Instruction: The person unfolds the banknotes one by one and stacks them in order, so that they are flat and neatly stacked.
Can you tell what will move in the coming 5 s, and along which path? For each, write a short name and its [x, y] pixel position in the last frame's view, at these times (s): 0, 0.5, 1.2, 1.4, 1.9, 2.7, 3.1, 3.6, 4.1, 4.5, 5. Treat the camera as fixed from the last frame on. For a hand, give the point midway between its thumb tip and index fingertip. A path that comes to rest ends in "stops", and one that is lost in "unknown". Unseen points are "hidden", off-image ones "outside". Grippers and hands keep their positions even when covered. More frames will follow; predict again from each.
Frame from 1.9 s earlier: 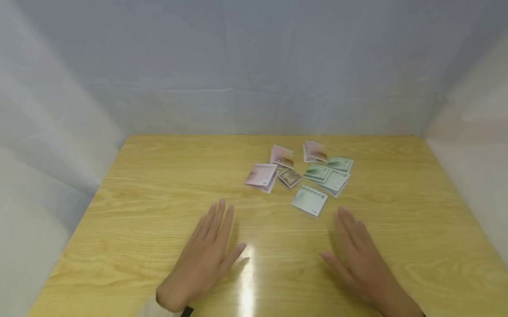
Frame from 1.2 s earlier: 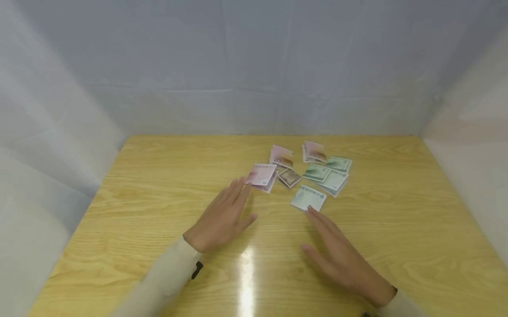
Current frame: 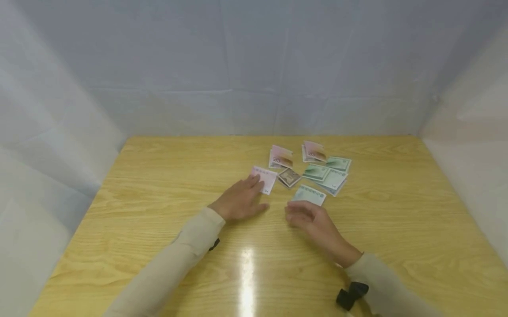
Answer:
pink 100 banknote: [263, 180] [261, 191] [263, 208] [265, 211] [266, 214] [269, 218] [272, 217] [273, 214] [275, 211] [279, 207] [278, 207]
left hand: [259, 191] [257, 203] [259, 221] [260, 226] unknown
right hand: [280, 208] [282, 205] [281, 205] [281, 205] [280, 205] [280, 202] [284, 201] [280, 204] [276, 206] [274, 204] [275, 199]

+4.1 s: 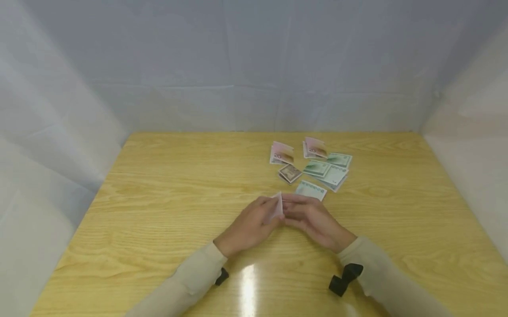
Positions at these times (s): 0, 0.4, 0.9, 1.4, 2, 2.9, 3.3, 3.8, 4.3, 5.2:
pink 100 banknote: [276, 206] [279, 202] [279, 202] [280, 204] [281, 204] [284, 205] [285, 206] [285, 208] [286, 212] [288, 217]
left hand: [274, 204] [275, 198] [274, 193] [275, 196] [275, 200] [271, 198] [265, 200] [257, 203] [254, 205] [251, 212]
right hand: [277, 201] [275, 199] [276, 195] [276, 195] [274, 200] [281, 199] [290, 201] [299, 201] [303, 206] [308, 213]

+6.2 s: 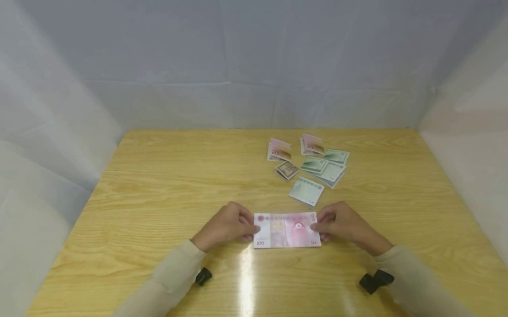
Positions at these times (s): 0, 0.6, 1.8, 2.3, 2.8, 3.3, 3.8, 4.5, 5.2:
green 50 banknote: [306, 191] [306, 191] [306, 191] [306, 191] [306, 191] [309, 190] [307, 193] [300, 196] [295, 196]
left hand: [250, 228] [250, 231] [249, 225] [260, 207] [279, 193] [289, 201] [288, 206] [283, 213] [279, 216]
right hand: [305, 225] [304, 229] [310, 222] [314, 206] [317, 195] [317, 191] [315, 189] [310, 188] [303, 187]

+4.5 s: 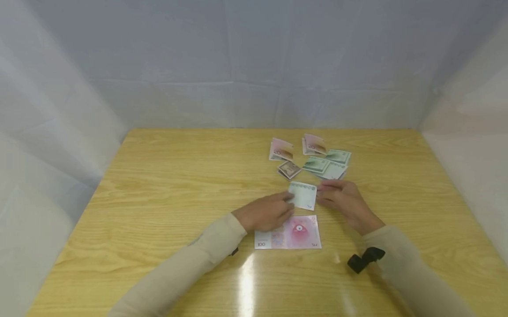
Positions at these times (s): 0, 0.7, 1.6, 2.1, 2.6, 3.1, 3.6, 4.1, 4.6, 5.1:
green 50 banknote: [302, 195] [298, 196] [294, 191] [292, 191] [291, 194] [290, 196] [289, 195] [289, 194] [289, 194] [292, 200]
left hand: [285, 212] [281, 215] [284, 194] [285, 187] [284, 184] [283, 184] [282, 186] [281, 187] [275, 188] [267, 193]
right hand: [312, 187] [305, 187] [295, 186] [291, 186] [289, 185] [287, 185] [286, 186] [284, 187] [290, 189] [299, 191]

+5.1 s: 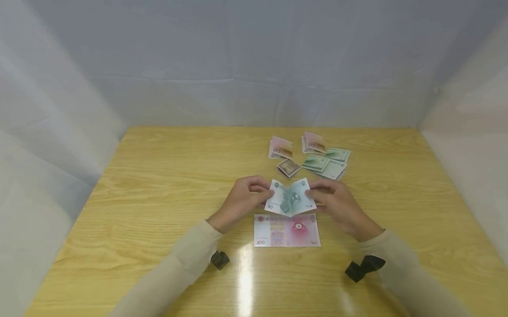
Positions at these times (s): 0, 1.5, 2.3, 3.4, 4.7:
green 50 banknote: [291, 198] [289, 208] [288, 218] [287, 230] [286, 230]
left hand: [266, 191] [253, 205] [252, 213] [251, 228] [250, 228]
right hand: [298, 189] [308, 205] [307, 214] [304, 225] [306, 225]

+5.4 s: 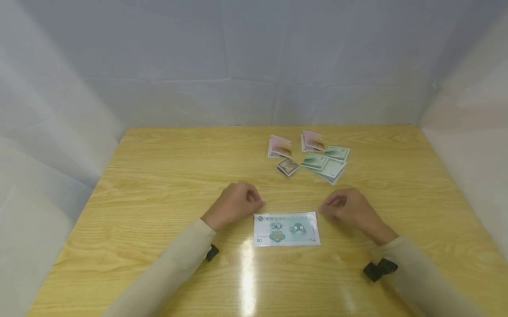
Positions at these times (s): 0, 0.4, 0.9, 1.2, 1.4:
left hand: [256, 204] [275, 190] [301, 190] [311, 189] [316, 188]
right hand: [313, 206] [324, 197] [330, 192] stops

